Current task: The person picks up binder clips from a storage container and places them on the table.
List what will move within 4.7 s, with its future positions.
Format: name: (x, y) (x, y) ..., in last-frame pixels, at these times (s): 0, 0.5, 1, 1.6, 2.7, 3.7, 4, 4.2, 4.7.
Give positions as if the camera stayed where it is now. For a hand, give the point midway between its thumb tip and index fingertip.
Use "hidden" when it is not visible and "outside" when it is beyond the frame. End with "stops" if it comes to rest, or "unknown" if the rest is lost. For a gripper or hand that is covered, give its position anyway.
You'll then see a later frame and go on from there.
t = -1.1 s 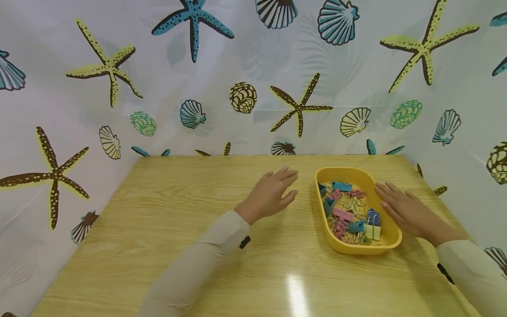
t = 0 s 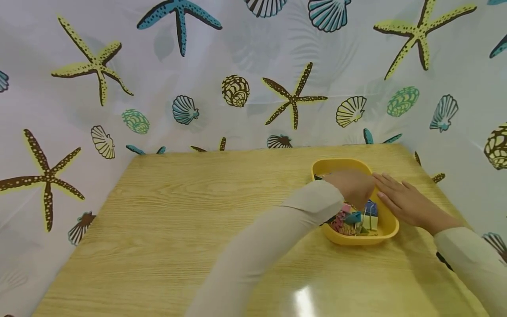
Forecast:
light blue binder clip: (353, 217) hidden hidden hidden (335, 179) (289, 192) stops
left hand: (359, 204) (363, 200) (357, 205) (363, 201) (334, 169) (288, 180) (290, 178) (290, 177) (286, 178)

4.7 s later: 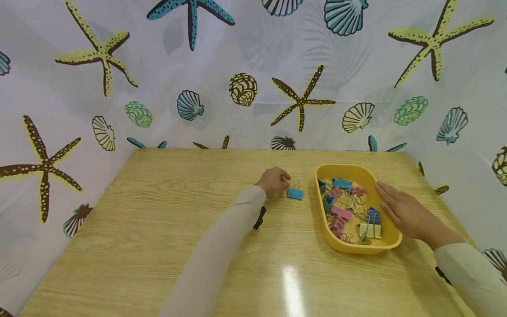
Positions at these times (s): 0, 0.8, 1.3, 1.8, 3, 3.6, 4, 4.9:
pink binder clip: hidden hidden hidden hidden hidden hidden (349, 237) (313, 201)
left hand: (290, 181) (293, 189) (293, 179) (323, 188) (357, 228) (362, 225) (364, 215) (339, 190)

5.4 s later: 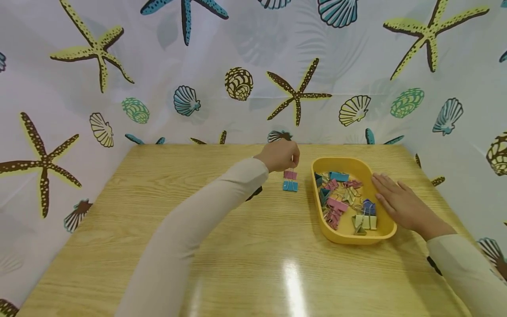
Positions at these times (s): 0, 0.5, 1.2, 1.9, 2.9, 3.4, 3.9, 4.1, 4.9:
pink binder clip: (290, 175) (276, 185) (277, 186) (279, 186) hidden hidden hidden (279, 187) (279, 187)
left hand: (296, 166) (280, 174) (280, 177) (282, 178) (317, 179) (339, 190) (343, 212) stops

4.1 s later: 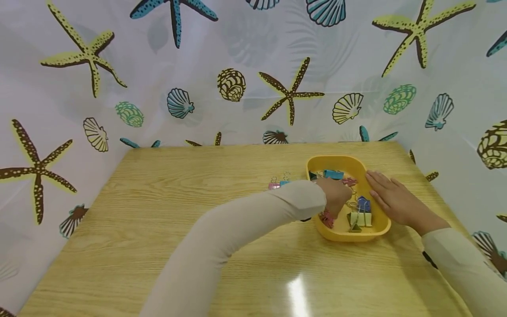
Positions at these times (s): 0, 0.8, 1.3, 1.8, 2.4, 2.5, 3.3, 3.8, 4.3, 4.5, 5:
pink binder clip: hidden hidden hidden (338, 214) (329, 195) (324, 190) (275, 172) (261, 185) stops
left hand: (335, 211) (337, 211) (341, 212) (346, 205) (329, 185) (326, 182) (279, 164) (265, 174) stops

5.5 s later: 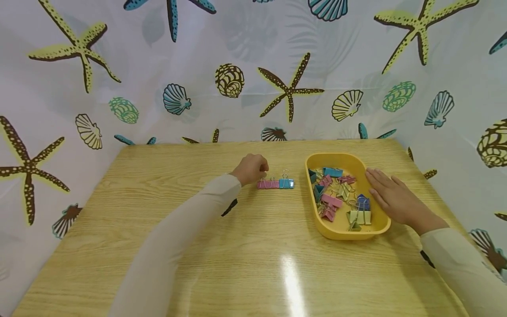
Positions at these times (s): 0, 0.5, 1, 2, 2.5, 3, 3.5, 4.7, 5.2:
large pale yellow binder clip: (360, 217) (360, 217) (360, 217) (360, 217) (361, 218) (356, 214) (357, 208) (327, 187) (268, 177)
left hand: (269, 172) (313, 171) (355, 181) (368, 186) (370, 188) (365, 186) (365, 181) (330, 166) (273, 158)

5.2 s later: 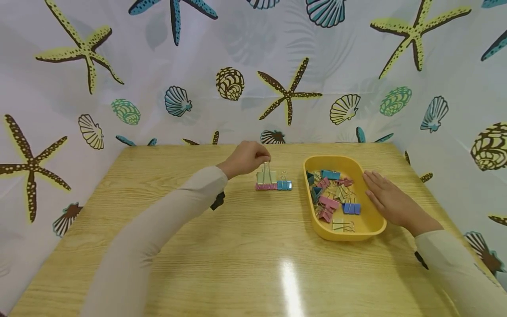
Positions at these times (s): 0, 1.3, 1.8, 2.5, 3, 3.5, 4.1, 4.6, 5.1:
large pale yellow binder clip: (266, 178) (246, 184) stops
left hand: (271, 159) (251, 167) (252, 167) (265, 164) (314, 182) (349, 203) (356, 223) (354, 224) (351, 219)

